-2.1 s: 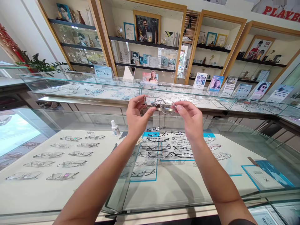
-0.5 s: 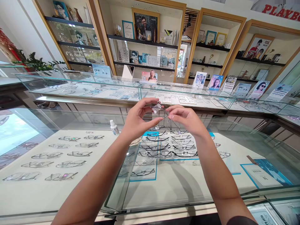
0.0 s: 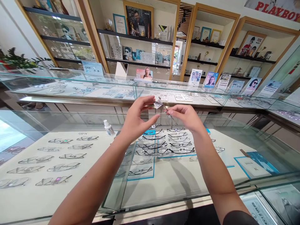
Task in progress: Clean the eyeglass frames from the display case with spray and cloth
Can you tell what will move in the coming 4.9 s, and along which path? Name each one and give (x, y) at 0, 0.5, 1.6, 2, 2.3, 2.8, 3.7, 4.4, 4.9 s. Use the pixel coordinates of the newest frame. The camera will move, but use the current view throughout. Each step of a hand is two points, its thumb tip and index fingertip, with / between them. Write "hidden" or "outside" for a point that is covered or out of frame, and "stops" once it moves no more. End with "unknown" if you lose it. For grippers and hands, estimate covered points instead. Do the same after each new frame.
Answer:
thin metal-framed eyeglasses: (163, 107) (206, 125) (204, 136) (208, 143) (208, 143) hidden hidden hidden hidden
black-framed eyeglasses: (182, 150) (182, 150) (182, 150) (182, 150) (188, 149) (163, 135) (160, 133) stops
left hand: (160, 116)/(156, 98) (169, 122)/(170, 114) (180, 141)/(176, 143) (184, 147)/(184, 148) (185, 149)/(185, 150) (165, 135)/(161, 137) (159, 135)/(157, 136) stops
right hand: (169, 112)/(169, 113) (204, 120)/(206, 122) (206, 128)/(204, 129) (220, 155)/(216, 156) (230, 166)/(226, 167) (180, 143)/(182, 150) (162, 135)/(163, 138) (176, 126)/(174, 126) (176, 126)/(176, 123)

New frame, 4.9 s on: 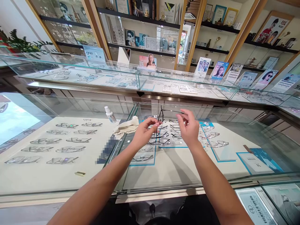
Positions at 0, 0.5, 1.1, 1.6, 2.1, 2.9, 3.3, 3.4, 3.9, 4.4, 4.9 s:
black-framed eyeglasses: (161, 122) (166, 124) (165, 118) (162, 121) (162, 123) (177, 117) (182, 114) (183, 114) (185, 96) (165, 100) (163, 101)
small white spray bottle: (110, 115) (110, 115) (110, 115) (110, 115) (110, 115) (110, 115) (110, 115) (109, 115) (136, 97) (143, 96) (143, 98)
left hand: (160, 124)/(158, 125) (164, 128)/(162, 129) (155, 120)/(152, 121) (159, 124)/(157, 125) (162, 129)/(158, 131) (114, 111)/(98, 106) (119, 117)/(114, 114) (117, 117)/(113, 114) (137, 82)/(143, 100) (143, 81)/(150, 101) (146, 86)/(151, 103)
right hand: (179, 116)/(179, 114) (169, 122)/(171, 116) (173, 122)/(172, 118) (162, 128)/(162, 120) (159, 132)/(157, 128) (172, 121)/(170, 122) (177, 118)/(175, 120) (177, 118)/(175, 120) (180, 98)/(176, 101) (161, 98)/(159, 106) (160, 99)/(158, 107)

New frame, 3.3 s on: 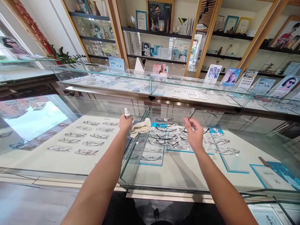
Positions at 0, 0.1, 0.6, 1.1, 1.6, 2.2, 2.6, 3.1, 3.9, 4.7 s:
black-framed eyeglasses: (191, 117) (192, 117) (194, 101) (177, 105) (176, 105) (188, 98) (189, 99) (186, 100) stops
small white spray bottle: (127, 116) (127, 115) (156, 100) (165, 93) (163, 95) (164, 93) (137, 100) (134, 108) stops
cream cleaning cloth: (141, 128) (141, 128) (141, 128) (141, 128) (141, 128) (141, 128) (141, 128) (141, 128) (144, 124) (155, 105)
left hand: (134, 118)/(131, 115) (133, 117)/(130, 115) (155, 89)/(158, 103) (161, 88)/(165, 104) (162, 92)/(165, 106) (160, 92)/(162, 103) (141, 105)/(140, 104) (139, 109)/(136, 110) (143, 129)/(145, 124) (150, 98)/(148, 101)
right hand: (186, 121)/(184, 123) (187, 121)/(185, 122) (191, 103)/(187, 105) (174, 102)/(172, 108) (173, 103)/(171, 109) (186, 96)/(182, 100) (187, 95)/(183, 100) (185, 97)/(181, 101) stops

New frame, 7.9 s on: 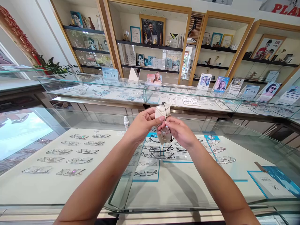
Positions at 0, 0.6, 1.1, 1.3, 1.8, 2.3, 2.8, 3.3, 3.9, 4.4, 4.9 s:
black-framed eyeglasses: (166, 122) (167, 122) (165, 124) (165, 123) (164, 126) (166, 124) (171, 118) (173, 113) (172, 115) (172, 115) (175, 113)
cream cleaning cloth: (163, 123) (163, 125) (162, 131) (161, 124) (161, 133) (163, 125) (163, 125) (164, 139) (165, 138) (165, 138) (168, 137)
left hand: (167, 119)/(165, 115) (167, 117)/(166, 115) (160, 110)/(162, 117) (161, 116)/(164, 113) (160, 110)/(161, 119) (167, 118)/(162, 118) (157, 106)/(162, 112) (168, 118)/(169, 126) (171, 118)/(168, 130) (174, 125)/(174, 125) (177, 127)/(178, 122)
right hand: (164, 122)/(163, 128) (164, 122)/(162, 129) (161, 125)/(160, 133) (163, 123)/(161, 129) (161, 127)/(159, 132) (163, 126)/(161, 132) (169, 119)/(167, 124) (174, 114)/(170, 116) (170, 116)/(166, 117) (170, 116)/(165, 116) (175, 113)/(170, 113)

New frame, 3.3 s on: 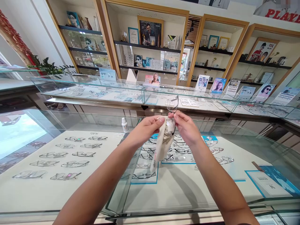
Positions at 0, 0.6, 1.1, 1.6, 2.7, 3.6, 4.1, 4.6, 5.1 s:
left hand: (168, 119)/(169, 127) (171, 119)/(167, 131) (174, 126)/(174, 126) (177, 128)/(178, 122) (170, 118)/(174, 122) (171, 118)/(172, 116) (173, 127)/(178, 122) (177, 127)/(175, 120) (170, 118)/(174, 117)

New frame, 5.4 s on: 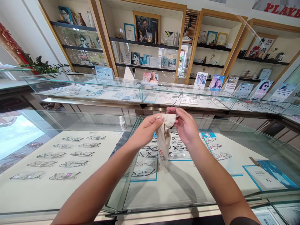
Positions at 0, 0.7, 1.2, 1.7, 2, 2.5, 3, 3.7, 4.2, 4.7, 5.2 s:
black-framed eyeglasses: (175, 111) (174, 111) (171, 113) (177, 113) (183, 111) (187, 108) (185, 109) (184, 109) (183, 110) (181, 111) (180, 111)
cream cleaning cloth: (164, 136) (159, 132) (163, 132) (168, 136) (163, 137) (133, 138) (134, 135) (130, 129) (113, 128) (123, 151) (124, 154)
left hand: (167, 117)/(173, 119) (157, 108)/(162, 110) (167, 118)/(169, 113) (172, 123)/(177, 116) (167, 121)/(173, 123) (144, 113)/(137, 123) (139, 122)/(135, 124) (132, 117)/(127, 113) (123, 108)/(115, 103) (123, 133)/(120, 127) unknown
right hand: (177, 109)/(172, 109) (171, 112)/(168, 114) (168, 115)/(163, 114) (176, 111)/(171, 110) (184, 107)/(179, 108) (188, 106)/(182, 110) (185, 107)/(180, 111) (183, 108)/(178, 112) (183, 109)/(178, 113) (180, 110)/(178, 115) (179, 111)/(177, 115)

